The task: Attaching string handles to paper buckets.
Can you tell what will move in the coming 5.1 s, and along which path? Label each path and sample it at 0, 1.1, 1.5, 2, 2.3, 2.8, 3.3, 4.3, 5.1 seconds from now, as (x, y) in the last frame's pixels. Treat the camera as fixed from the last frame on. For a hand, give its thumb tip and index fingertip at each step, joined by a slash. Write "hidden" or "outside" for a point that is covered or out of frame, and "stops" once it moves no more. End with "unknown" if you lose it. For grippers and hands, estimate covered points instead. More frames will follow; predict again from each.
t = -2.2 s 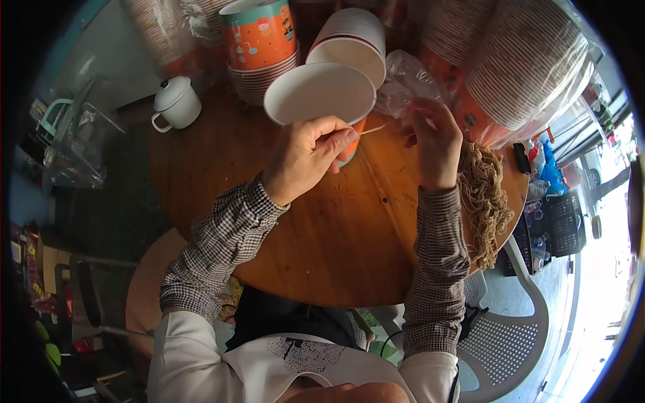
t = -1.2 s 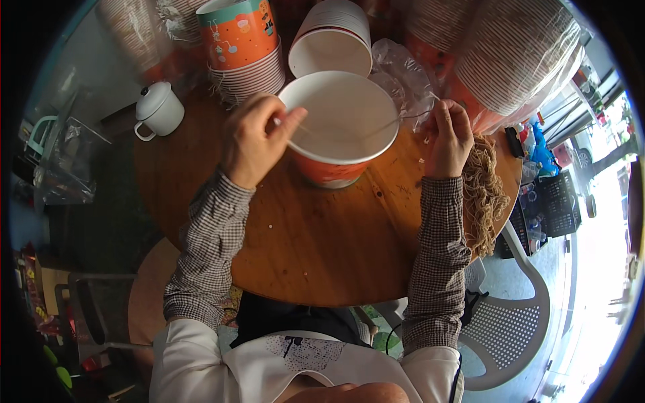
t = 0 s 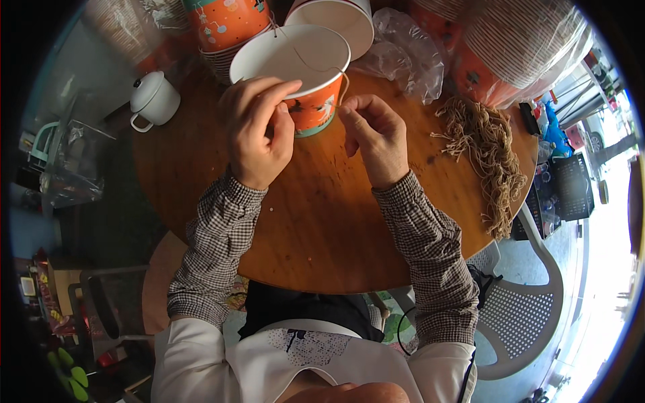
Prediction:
orange paper bucket with white interior: (294, 77) (289, 74) (289, 74) (275, 86) (277, 86) (283, 86) (285, 86) (286, 86) (302, 89)
tan string handle: (328, 70) (320, 70) (322, 71) (309, 102) (311, 104) (279, 81) (282, 79) (287, 87) (316, 76)
left hand: (286, 102)/(300, 87) (312, 125)/(307, 127) (286, 107)/(292, 86) (288, 119)/(296, 106) (288, 119)/(295, 106) (291, 118)/(298, 106) (293, 116)/(301, 105) (298, 121)/(314, 103) (313, 121)/(302, 118)
right hand: (345, 106)/(345, 113) (321, 133)/(325, 133) (322, 139)/(323, 134) (291, 170)/(288, 163) (289, 170)/(286, 164) (293, 167)/(292, 162) (312, 152)/(310, 143) (321, 122)/(328, 117) (344, 106)/(347, 98)

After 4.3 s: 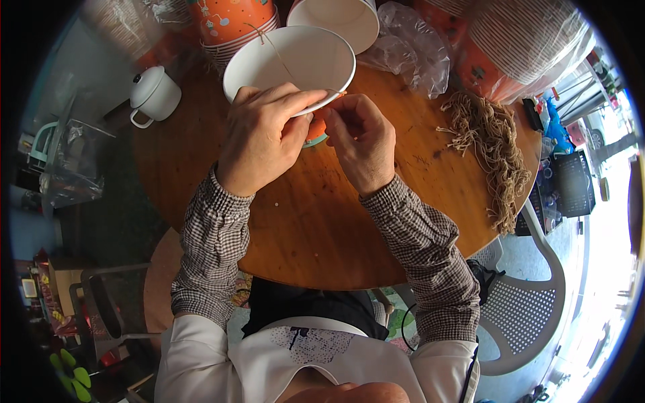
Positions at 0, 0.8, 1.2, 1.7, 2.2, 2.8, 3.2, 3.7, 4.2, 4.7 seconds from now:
orange paper bucket with white interior: (292, 77) (310, 80) (323, 84) (335, 83) (336, 84) (349, 98) (350, 99) (359, 110) (366, 123) (354, 130)
tan string handle: (292, 79) (324, 67) (343, 72) (352, 73) (344, 84) (357, 83) (356, 94) (349, 88) (362, 101) (370, 91)
left hand: (304, 113)/(321, 94) (320, 113)/(309, 110) (328, 98)/(320, 94) (334, 115)/(338, 99) (343, 111)/(343, 99) (339, 108)/(343, 102) (347, 123)/(343, 116) (321, 89)/(327, 89) (327, 127)/(329, 125) (327, 129)/(339, 121)
right hand: (328, 115)/(334, 110) (352, 98)/(356, 89) (341, 116)/(341, 105) (354, 108)/(350, 95) (349, 113)/(356, 92) (361, 112)/(372, 83) (388, 100)/(390, 86) (383, 114)/(374, 100) (394, 112)/(390, 93) (356, 139)/(343, 117)

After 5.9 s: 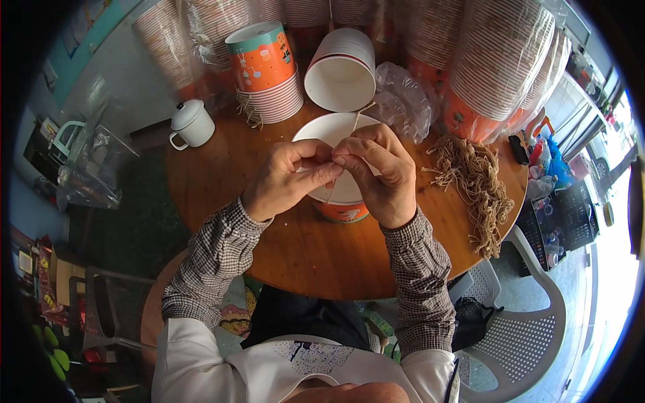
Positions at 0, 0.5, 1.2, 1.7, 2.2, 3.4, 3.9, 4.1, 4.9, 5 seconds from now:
tan string handle: (350, 135) (344, 148) (341, 149) (341, 149) (341, 150) (338, 148) (336, 149) (331, 153) (338, 154) (338, 152)
left hand: (337, 167)/(341, 162) (328, 156)/(332, 153) (321, 146)/(309, 136) (322, 155)/(324, 150) (320, 158)/(321, 150) (318, 154)/(327, 155) (322, 158)/(325, 152) (313, 155)/(315, 152) (313, 157)/(316, 151) (327, 158)/(330, 153)
right hand: (345, 157)/(341, 145) (343, 162)/(344, 150) (338, 161)/(341, 155) (339, 164)/(342, 155) (337, 163)/(338, 157) (333, 166)/(341, 157) (342, 160)/(344, 152) (340, 163)/(344, 155) (350, 159)/(352, 151) (346, 162)/(348, 153)

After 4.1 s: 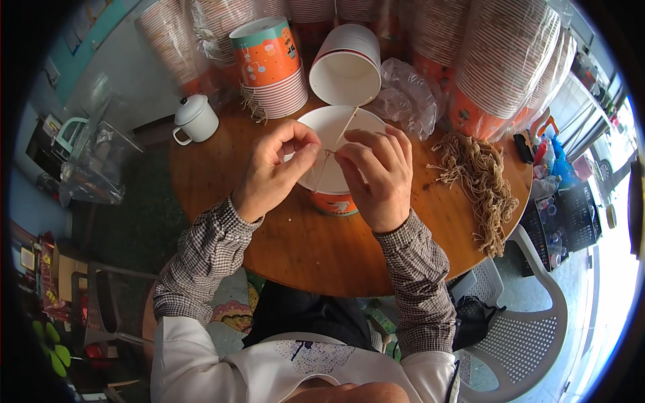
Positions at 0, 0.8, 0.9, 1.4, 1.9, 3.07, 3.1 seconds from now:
tan string handle: (336, 147) (343, 149) (343, 147) (332, 151) (364, 144) (381, 146) (381, 146)
left hand: (318, 150)/(319, 147) (317, 152)/(320, 146) (332, 153)/(335, 147) (326, 153)/(330, 159) (325, 186)/(317, 188) (330, 188)/(322, 188) (332, 189)/(323, 188)
right hand: (345, 157)/(349, 149) (355, 154)/(357, 146) (351, 156)/(353, 147) (343, 156)/(339, 147) (403, 116)/(402, 111) (426, 117)/(426, 113) (425, 117)/(426, 113)

